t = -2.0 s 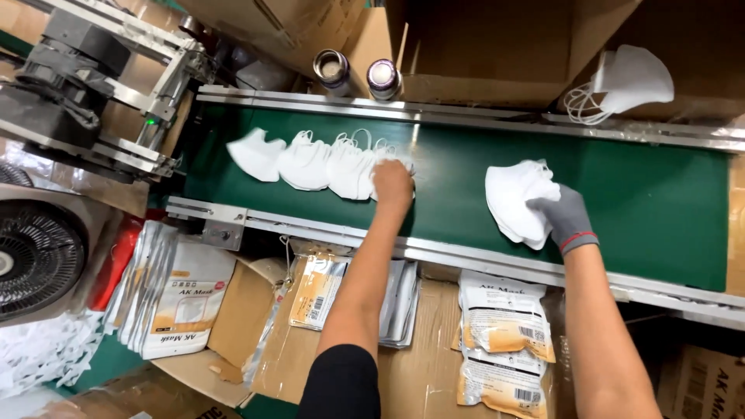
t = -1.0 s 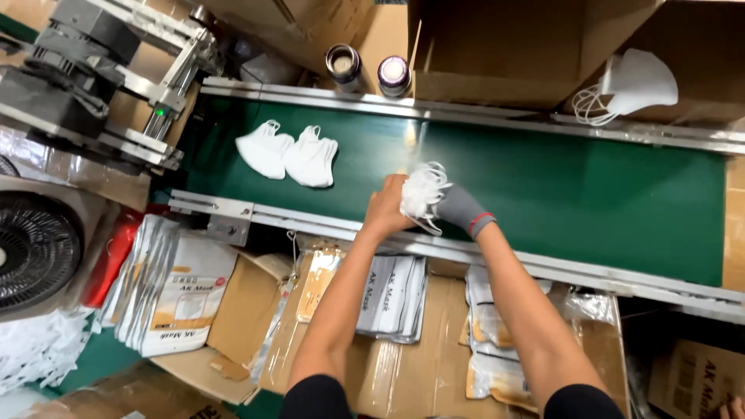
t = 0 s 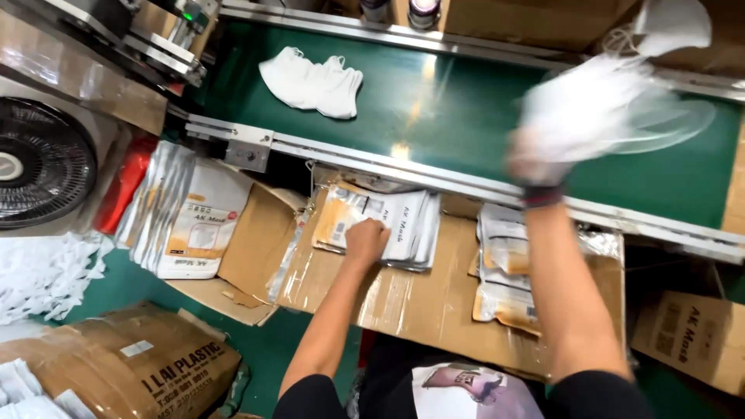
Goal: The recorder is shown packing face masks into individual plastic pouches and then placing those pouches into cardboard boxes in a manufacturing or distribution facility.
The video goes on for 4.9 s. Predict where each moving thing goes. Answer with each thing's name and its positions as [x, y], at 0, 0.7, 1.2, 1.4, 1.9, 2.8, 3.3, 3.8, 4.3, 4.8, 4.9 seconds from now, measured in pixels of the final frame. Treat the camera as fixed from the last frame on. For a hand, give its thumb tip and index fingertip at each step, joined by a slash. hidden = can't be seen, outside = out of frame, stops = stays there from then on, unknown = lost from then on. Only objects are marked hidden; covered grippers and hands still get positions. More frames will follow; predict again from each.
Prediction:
stack of white face masks: [582, 111] [441, 184] [393, 214] [414, 220] [459, 204] hidden hidden hidden hidden hidden hidden
stack of white face masks: [326, 87] [326, 87] [326, 87] [326, 87] [326, 87] [326, 87] [326, 87] [326, 87] [326, 87] [339, 75] [364, 78]
AK Mask plastic pouch: [367, 221] [366, 219] [354, 223] [370, 219] [487, 162] [477, 268] [447, 245] [585, 285] [526, 261] stops
left hand: [388, 232]/[382, 234] [397, 213]/[399, 209] [390, 229]/[389, 222] [382, 223]/[384, 220] [455, 212]/[443, 197] [463, 208]/[461, 203] [429, 172]/[428, 179] [416, 228]/[416, 219] [357, 184]/[359, 178] [339, 99]/[331, 103] [346, 96]/[333, 103]
right hand: [455, 171]/[469, 148] [449, 192]/[450, 175] [408, 213]/[401, 207] [422, 218]/[421, 212] [474, 197]/[484, 187] [489, 254]/[517, 226] [479, 288]/[482, 290] [602, 302]/[601, 273] [507, 176]/[523, 170] [359, 99]/[372, 99] [385, 99]/[395, 93]

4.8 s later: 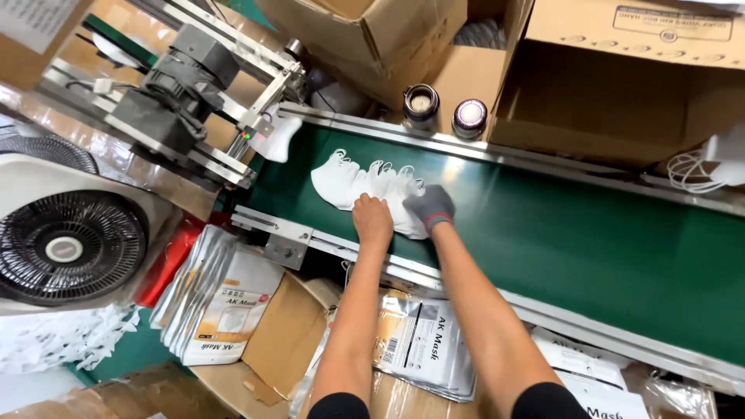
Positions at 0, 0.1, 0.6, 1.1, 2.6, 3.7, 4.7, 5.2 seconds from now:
stack of white face masks: [390, 196] [416, 203] [509, 220] [479, 216] [742, 296] outside hidden hidden
AK Mask plastic pouch: [413, 338] [413, 338] [413, 338] [413, 338] [405, 327] [472, 402] [545, 404] outside
left hand: [385, 201]/[377, 204] [392, 200]/[378, 205] [508, 257]/[493, 233] [469, 232]/[457, 215] [442, 319]/[435, 318] [489, 375]/[486, 373] [543, 391]/[556, 386] [511, 382]/[503, 370]
right hand: [404, 202]/[417, 199] [432, 206]/[442, 198] [505, 216]/[517, 200] [486, 226]/[493, 202] [523, 278]/[540, 253] [497, 366]/[521, 351] [619, 403]/[562, 366] outside

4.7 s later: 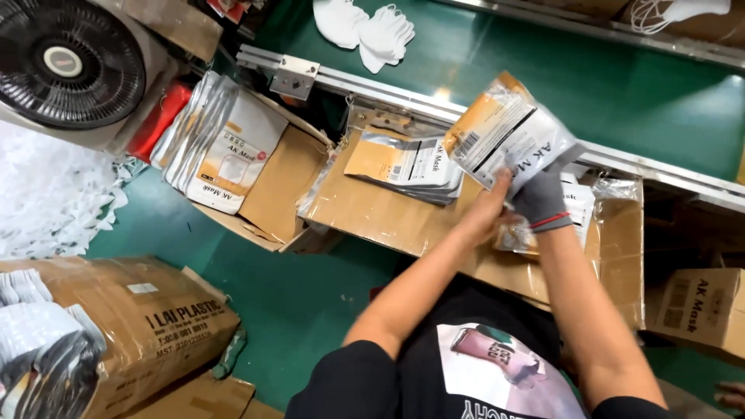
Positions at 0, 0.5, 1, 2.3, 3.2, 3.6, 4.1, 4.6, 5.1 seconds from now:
stack of white face masks: [385, 37] [385, 37] [385, 37] [385, 37] [385, 37] [385, 37] [470, 51] [498, 27] [496, 30]
AK Mask plastic pouch: [509, 134] [501, 175] [536, 198] [525, 185] hidden hidden hidden hidden hidden
bunch of filled AK Mask pouches: [556, 219] [556, 219] [556, 219] [539, 213] [618, 208] [609, 178] stops
left hand: [506, 172]/[516, 186] [484, 140]/[478, 136] [536, 153]/[524, 157] [532, 235]/[522, 177] [542, 225]/[544, 204] [480, 229]/[482, 223] [441, 69]/[435, 66] [497, 88]/[487, 80] [487, 86]/[479, 76]
right hand: [561, 139]/[522, 130] [537, 175]/[557, 167] [540, 166]/[547, 171] [567, 201]/[566, 205] [541, 161]/[553, 141] [526, 152]/[542, 115] [464, 78]/[486, 74] [499, 61]/[503, 56] [494, 67]/[499, 65]

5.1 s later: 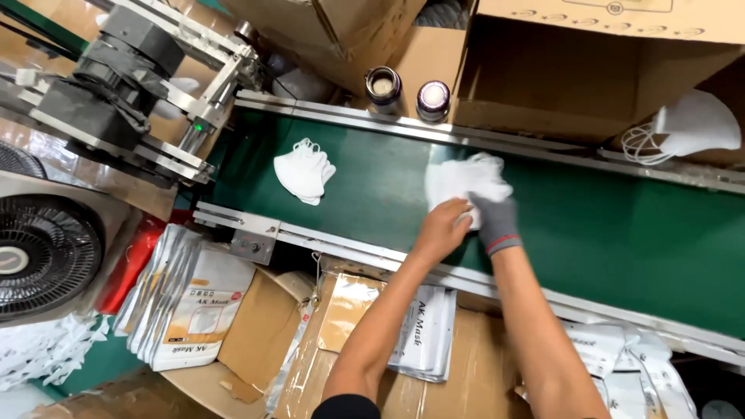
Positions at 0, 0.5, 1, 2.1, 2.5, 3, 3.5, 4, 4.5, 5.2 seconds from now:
stack of white face masks: [466, 184] [492, 218] [468, 179] [456, 248] [463, 240] [615, 212] [645, 236] [530, 250] [525, 256] [436, 323]
small bunch of white face masks: [698, 123] [698, 123] [698, 123] [698, 123] [698, 123] [697, 127] [687, 145] [494, 228] hidden hidden
AK Mask plastic pouch: [390, 322] [390, 322] [390, 322] [390, 322] [390, 322] [390, 322] [390, 322] [390, 322] [380, 291] [396, 307]
left hand: [466, 223]/[456, 210] [446, 198]/[450, 195] [447, 202]/[436, 178] [444, 263]/[439, 218] [452, 242]/[451, 217] [544, 209]/[541, 200] [558, 231]/[559, 219] [507, 246]/[508, 223] [412, 292]/[412, 295] [433, 307]/[428, 298]
right hand: [473, 193]/[479, 184] [501, 214]/[505, 199] [474, 185]/[485, 160] [470, 261]/[478, 217] [453, 254]/[474, 199] [739, 140]/outside [741, 155]/[741, 152] [494, 253]/[506, 215] [509, 249]/[523, 230] [457, 298]/[447, 289]

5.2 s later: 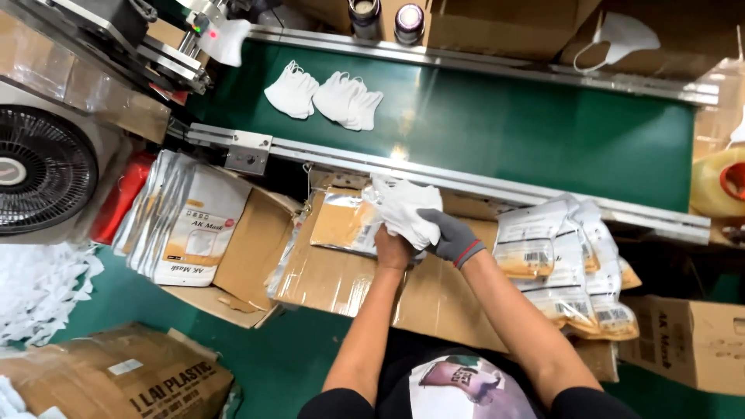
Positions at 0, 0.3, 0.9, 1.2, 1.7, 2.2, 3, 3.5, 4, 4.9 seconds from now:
stack of white face masks: [405, 207] [425, 209] [450, 197] hidden hidden hidden hidden hidden hidden hidden
AK Mask plastic pouch: [370, 219] [387, 209] [479, 161] [472, 153] [486, 237] [548, 284] [606, 326] [550, 244] hidden hidden
bunch of filled AK Mask pouches: [565, 265] [565, 265] [565, 265] [565, 265] [565, 265] [565, 265] [554, 231] [551, 234] [524, 209] [567, 238]
left hand: [404, 228]/[399, 221] [401, 219]/[402, 219] [453, 217]/[440, 208] [445, 182]/[451, 182] [459, 178]/[454, 173] [497, 206]/[483, 207] [504, 264]/[510, 224] [495, 229]/[503, 201] [494, 238]/[485, 195] [654, 405]/[668, 388]
right hand: [425, 213]/[415, 209] [430, 214]/[447, 202] [456, 192]/[460, 193] [442, 183]/[448, 180] [477, 206]/[481, 204] [497, 225]/[503, 220] [612, 328]/[619, 292] [507, 236]/[527, 225] [623, 254]/[640, 243] outside

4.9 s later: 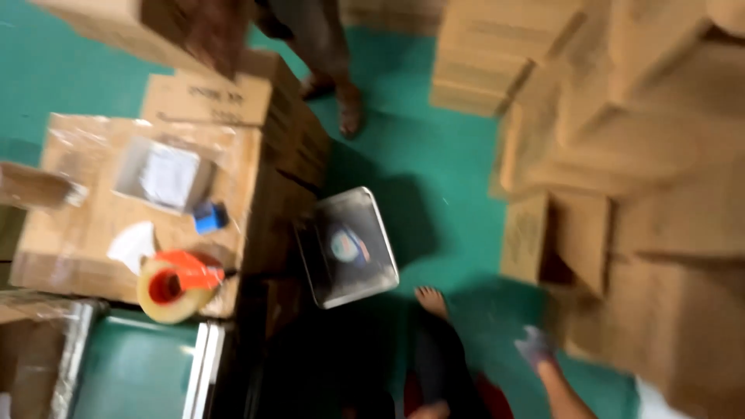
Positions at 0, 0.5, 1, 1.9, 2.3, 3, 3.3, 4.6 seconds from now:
bunch of filled AK Mask pouches: outside outside outside outside outside outside outside [373, 263]
small open cardboard box: [556, 241] [555, 228] [425, 238] [359, 313] stops
right hand: [515, 339]/[529, 324] [526, 262]/[537, 269] [445, 270]/[444, 259] unknown

